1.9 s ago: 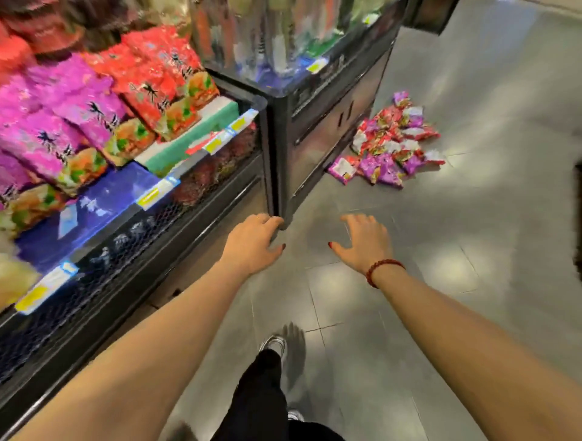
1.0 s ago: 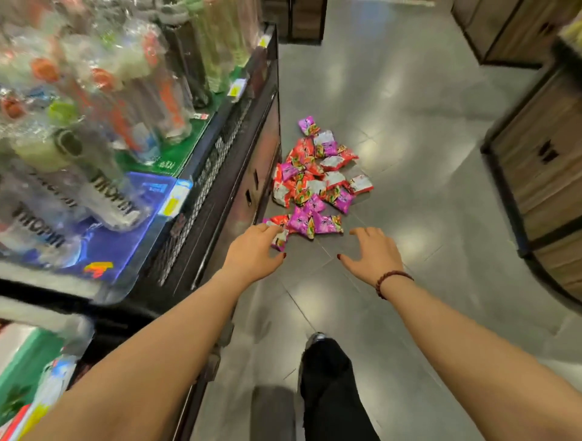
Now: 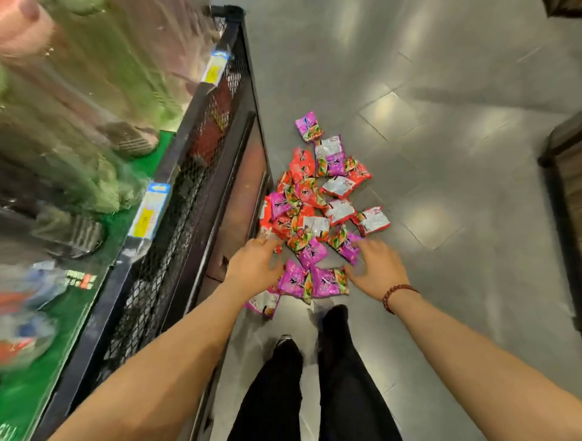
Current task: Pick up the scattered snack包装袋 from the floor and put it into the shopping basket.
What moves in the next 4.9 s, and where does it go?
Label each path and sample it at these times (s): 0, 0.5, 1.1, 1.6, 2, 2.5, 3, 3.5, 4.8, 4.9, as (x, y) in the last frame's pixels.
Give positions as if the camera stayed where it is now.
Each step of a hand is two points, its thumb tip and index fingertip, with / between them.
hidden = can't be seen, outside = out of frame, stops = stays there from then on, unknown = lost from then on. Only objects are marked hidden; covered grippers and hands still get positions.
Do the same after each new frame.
purple noodle packet: (295, 281) (295, 281) (297, 280) (298, 277) (289, 263) (273, 255) (278, 301) outside hidden hidden
purple noodle packet: (329, 282) (329, 282) (325, 280) (328, 274) (337, 252) (334, 233) (325, 229) (294, 409) hidden hidden
left hand: (282, 263)/(280, 240) (289, 263)/(281, 255) (297, 283)/(283, 273) (295, 277)/(291, 274) (287, 266)/(283, 261) (265, 265)/(262, 254) (280, 316)/(268, 313) outside unknown
right hand: (345, 268)/(354, 247) (334, 258)/(341, 247) (325, 285)/(328, 267) (327, 274)/(334, 270) (335, 250)/(341, 248) (330, 227)/(337, 223) (320, 224)/(316, 216) (287, 418)/(282, 402) unknown

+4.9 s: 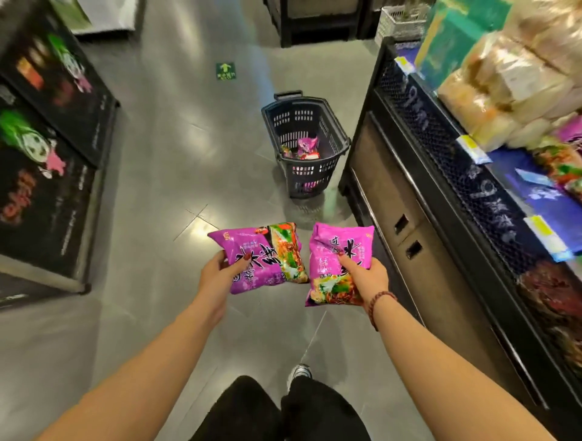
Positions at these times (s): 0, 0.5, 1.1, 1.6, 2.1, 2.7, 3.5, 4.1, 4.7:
purple noodle packet: (261, 256) (258, 148) (274, 92) (283, 97) (289, 128) (294, 108) hidden hidden hidden
purple noodle packet: (340, 265) (315, 155) (319, 100) (318, 100) (308, 134) (306, 133) (306, 133) hidden hidden
left hand: (248, 262)/(243, 251) (248, 148)/(245, 143) (267, 90)/(265, 88) (279, 99)/(277, 98) (287, 134)/(286, 131) (293, 113)/(296, 112) (333, 124)/(348, 127) (359, 263)/(379, 279) outside
right hand: (338, 257)/(348, 260) (313, 149)/(319, 154) (319, 97)/(322, 102) (319, 101)/(321, 104) (308, 137)/(309, 137) (305, 121)/(312, 123) (336, 140)/(351, 148) (324, 288)/(338, 317) outside

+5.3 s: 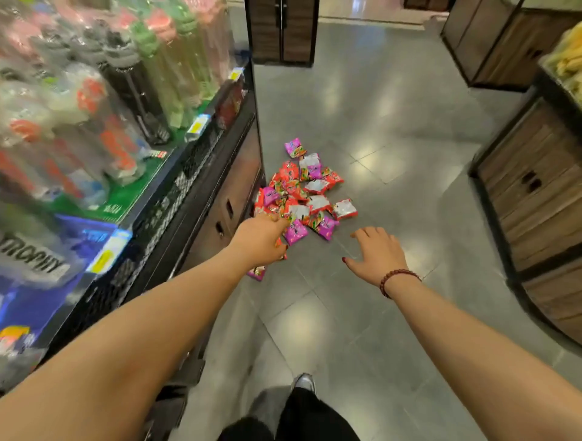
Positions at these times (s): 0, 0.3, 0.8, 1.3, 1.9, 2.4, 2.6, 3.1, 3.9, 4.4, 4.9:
purple noodle packet: (322, 225) (322, 225) (322, 225) (322, 225) (322, 225) (323, 224) (323, 228) (324, 215) (331, 158) (369, 168) (386, 237)
red noodle packet with white back label: (343, 209) (343, 209) (343, 209) (343, 209) (343, 209) (341, 209) (341, 212) (340, 202) (335, 137) (347, 146) (344, 211)
left hand: (284, 244)/(284, 226) (314, 185)/(316, 170) (331, 120)/(332, 116) (341, 123)/(334, 121) (327, 184)/(316, 187) (326, 217)/(317, 228) (325, 224)/(316, 230) (323, 211)/(317, 215) (331, 151)/(322, 158) (370, 157)/(365, 173) (392, 231)/(393, 245)
right hand: (342, 256)/(352, 234) (360, 194)/(368, 179) (366, 128)/(371, 121) (372, 121)/(372, 117) (349, 170)/(346, 168) (341, 209)/(338, 203) (341, 211)/(339, 207) (339, 197)/(342, 194) (335, 129)/(333, 133) (349, 140)/(343, 142) (347, 203)/(341, 209)

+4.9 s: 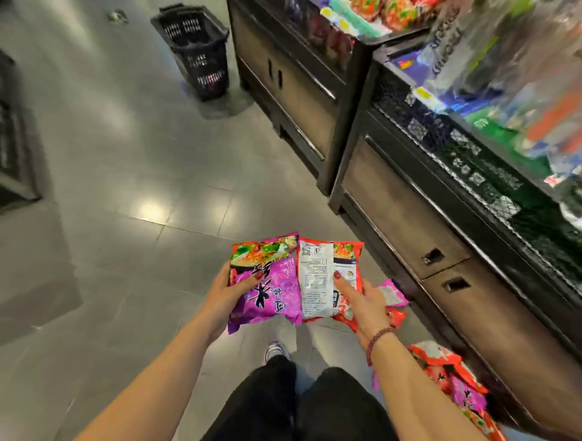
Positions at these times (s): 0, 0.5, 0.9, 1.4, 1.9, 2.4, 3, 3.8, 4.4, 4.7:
purple noodle packet: (266, 281) (241, 177) (234, 110) (180, 53) (159, 15) outside outside (178, 8) (196, 63) (194, 55)
red noodle packet with white back label: (328, 279) (289, 163) (276, 94) (215, 39) (188, 1) outside outside (193, 8) (205, 58) (202, 46)
left hand: (262, 278)/(252, 263) (237, 174)/(226, 167) (230, 104)/(220, 101) (176, 48)/(167, 43) (155, 8)/(147, 3) outside outside outside/(182, 4) (195, 53)/(197, 56) (191, 45)/(193, 47)
right hand: (332, 280)/(333, 276) (292, 162)/(294, 166) (278, 94)/(278, 101) (218, 41)/(220, 46) (190, 3)/(193, 10) outside outside (197, 16)/(198, 17) (209, 64)/(210, 66) (202, 51)/(207, 56)

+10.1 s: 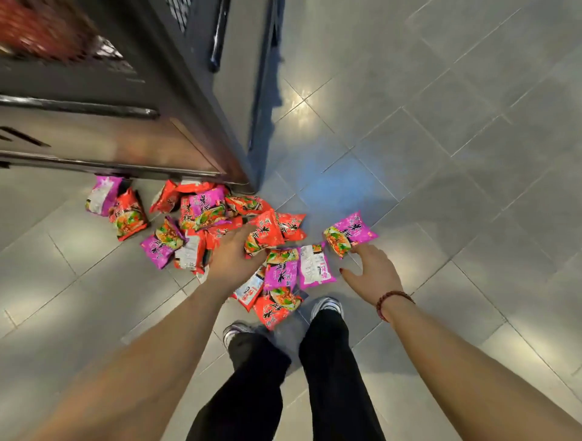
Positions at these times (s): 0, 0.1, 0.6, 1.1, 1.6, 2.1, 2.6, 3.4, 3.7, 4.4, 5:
purple noodle packet: (281, 269) (281, 269) (282, 268) (285, 269) (243, 297) (70, 439) outside outside outside outside outside
purple noodle packet with white back label: (315, 266) (315, 266) (312, 265) (313, 268) (285, 285) (116, 390) outside outside outside outside outside
left hand: (267, 252)/(255, 230) (267, 253)/(251, 233) (280, 272)/(266, 257) (285, 273)/(278, 253) (244, 301)/(229, 277) outside/(1, 439) outside outside outside outside outside
right hand: (341, 267)/(349, 254) (330, 267)/(337, 252) (307, 268)/(312, 252) (305, 269)/(312, 251) (278, 290)/(281, 265) (77, 429)/(75, 361) outside outside outside outside outside

